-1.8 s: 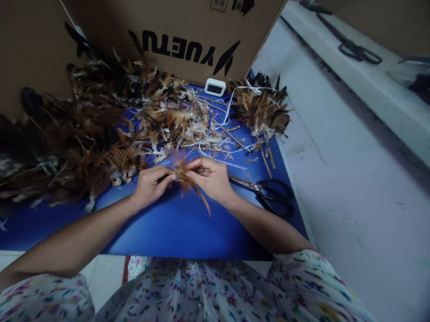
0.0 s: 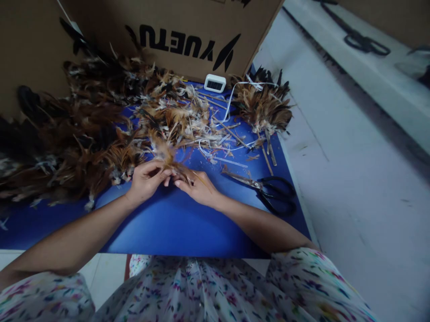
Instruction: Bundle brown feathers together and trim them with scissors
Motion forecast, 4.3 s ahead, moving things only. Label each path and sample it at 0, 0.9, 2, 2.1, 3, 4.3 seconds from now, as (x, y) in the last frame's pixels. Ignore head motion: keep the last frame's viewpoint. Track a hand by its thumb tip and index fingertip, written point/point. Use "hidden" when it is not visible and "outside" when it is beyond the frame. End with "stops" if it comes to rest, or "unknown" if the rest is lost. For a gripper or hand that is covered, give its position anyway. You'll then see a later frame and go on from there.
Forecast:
small bundle of brown feathers: (170, 165) (185, 179) (188, 178) (188, 178) (188, 178) (192, 185)
left hand: (171, 171)/(171, 176) (177, 181)/(177, 185) (179, 183)/(179, 186) (179, 183)/(179, 186) (179, 183)/(179, 186) (181, 189)/(180, 190)

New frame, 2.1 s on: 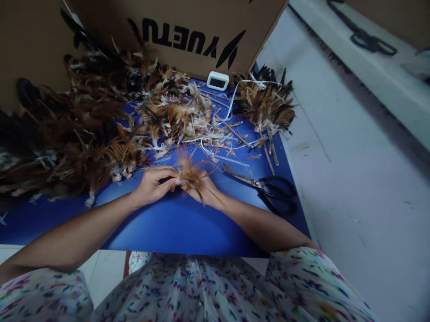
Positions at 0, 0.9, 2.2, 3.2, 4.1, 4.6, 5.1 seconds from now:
right hand: (175, 184)/(182, 188) (179, 185)/(182, 188) (172, 177)/(173, 170) (167, 147)/(172, 146) (196, 164)/(196, 161) (186, 173)/(187, 171) (187, 175)/(187, 175)

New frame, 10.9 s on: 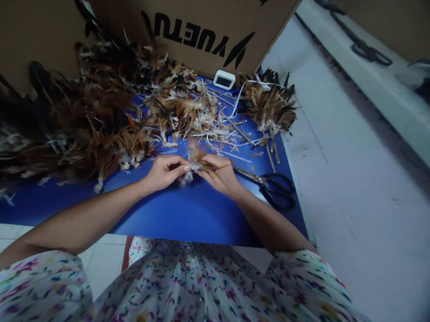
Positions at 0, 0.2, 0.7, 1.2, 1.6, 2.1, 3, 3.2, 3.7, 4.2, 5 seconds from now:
small bundle of brown feathers: (194, 164) (195, 164) (194, 162) (189, 155) (185, 149) (186, 152) (191, 151) (191, 152) (192, 154) (191, 159) (194, 162)
left hand: (193, 168)/(187, 173) (193, 168)/(187, 173) (191, 167)/(187, 171) (188, 161)/(183, 165) (186, 158)/(181, 163) (186, 157)/(182, 161) (188, 160)/(185, 164) (189, 161)/(185, 165) (188, 162)/(186, 166) (187, 165)/(185, 171) (190, 169)/(188, 174)
right hand: (194, 170)/(196, 169) (194, 170)/(198, 171) (195, 167)/(193, 168) (246, 152)/(243, 149) (237, 157)/(237, 155) (180, 168)/(187, 162) (190, 160)/(193, 163) (190, 159)/(194, 162) (193, 160)/(197, 159) (197, 167)/(197, 163) (192, 177)/(191, 173)

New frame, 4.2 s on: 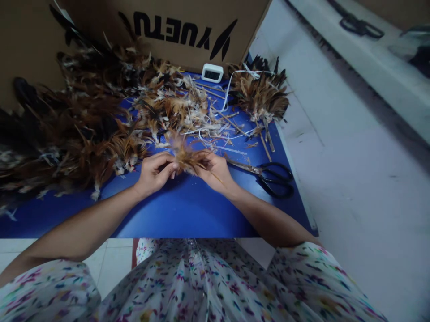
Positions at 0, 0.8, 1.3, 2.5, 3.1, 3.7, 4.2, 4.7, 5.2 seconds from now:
small bundle of brown feathers: (183, 158) (186, 161) (172, 144) (193, 125) stops
left hand: (179, 164)/(178, 171) (182, 168)/(181, 174) (173, 157)/(170, 160) (197, 136)/(187, 139) stops
right hand: (189, 165)/(190, 162) (185, 175)/(184, 172) (211, 174)/(207, 174) (227, 166)/(225, 165) (223, 138)/(222, 137) (232, 130)/(232, 132) (225, 135)/(225, 137) (237, 122)/(239, 125) (247, 122)/(246, 122)

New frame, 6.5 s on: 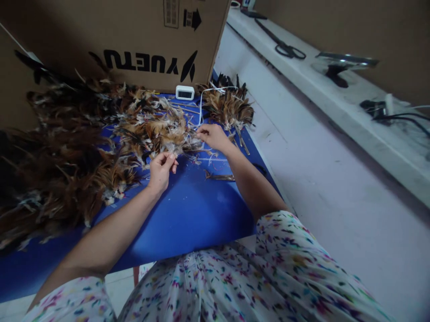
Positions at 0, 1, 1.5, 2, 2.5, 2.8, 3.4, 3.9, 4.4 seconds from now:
small bundle of brown feathers: (175, 146) (179, 147) (185, 152) (188, 154) (186, 155) (186, 154) (189, 155) (182, 148) (179, 146)
left hand: (176, 154)/(174, 160) (180, 157)/(176, 161) (184, 161)/(181, 166) (185, 161)/(182, 167) (184, 161)/(181, 168) (184, 161)/(181, 168) (184, 161)/(182, 168) (180, 156)/(178, 163) (178, 154)/(178, 161)
right hand: (198, 136)/(196, 137) (196, 154)/(199, 152) (190, 159)/(191, 157) (189, 162)/(190, 160) (188, 162)/(189, 159) (190, 163)/(189, 159) (187, 163)/(188, 160) (200, 126)/(196, 123) (196, 117)/(190, 116)

